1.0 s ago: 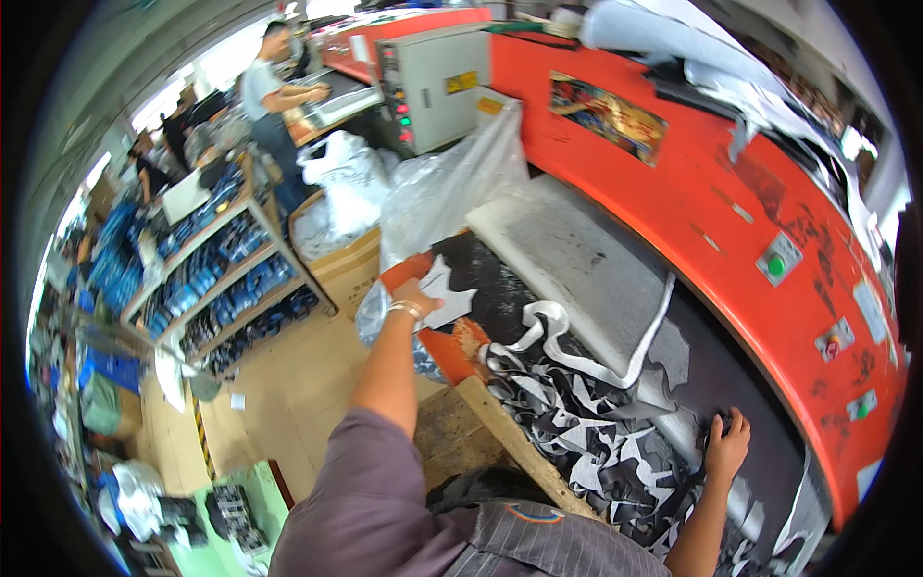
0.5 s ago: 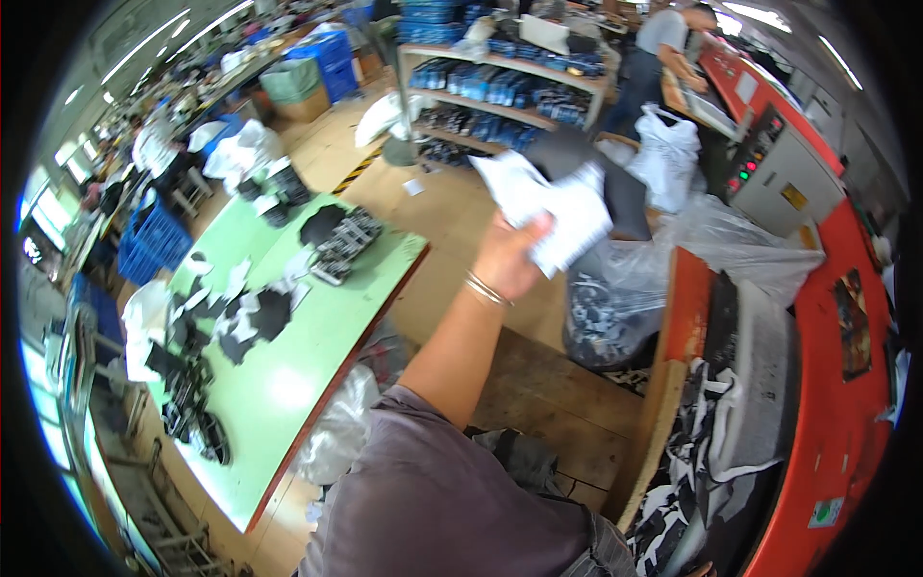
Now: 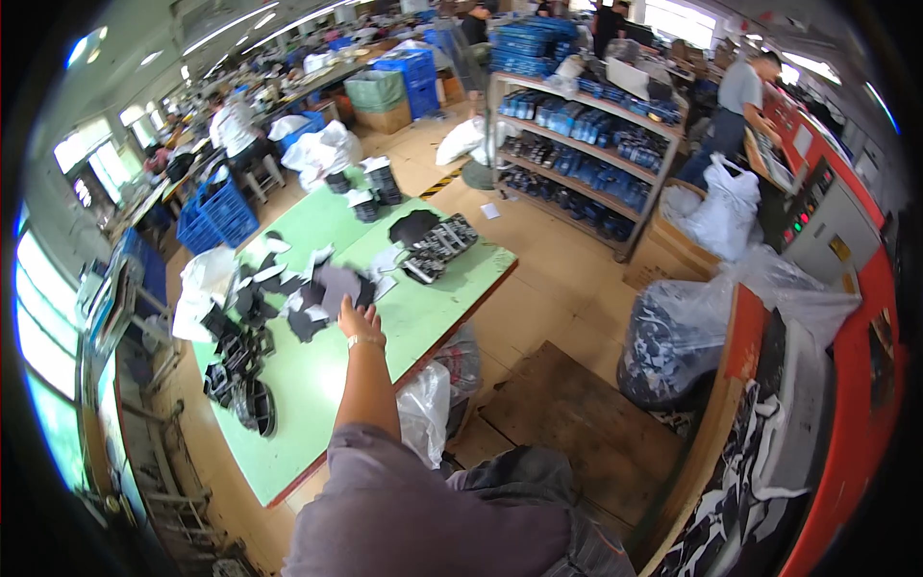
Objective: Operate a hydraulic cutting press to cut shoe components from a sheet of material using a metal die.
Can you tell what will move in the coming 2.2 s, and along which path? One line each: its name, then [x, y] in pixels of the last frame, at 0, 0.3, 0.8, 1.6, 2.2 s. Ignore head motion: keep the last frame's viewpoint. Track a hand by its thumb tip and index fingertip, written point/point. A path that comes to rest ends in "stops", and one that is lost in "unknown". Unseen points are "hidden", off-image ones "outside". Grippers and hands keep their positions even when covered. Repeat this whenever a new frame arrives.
metal cutting die: outside outside [750, 530] [758, 515] [758, 516]
left hand: [341, 295]/[348, 301] [547, 255]/[545, 258] [783, 428]/[786, 424] [758, 484]/[775, 480] [757, 484]/[775, 482]
right hand: outside outside [731, 538]/[731, 548] [727, 536]/[748, 544] [730, 534]/[748, 544]

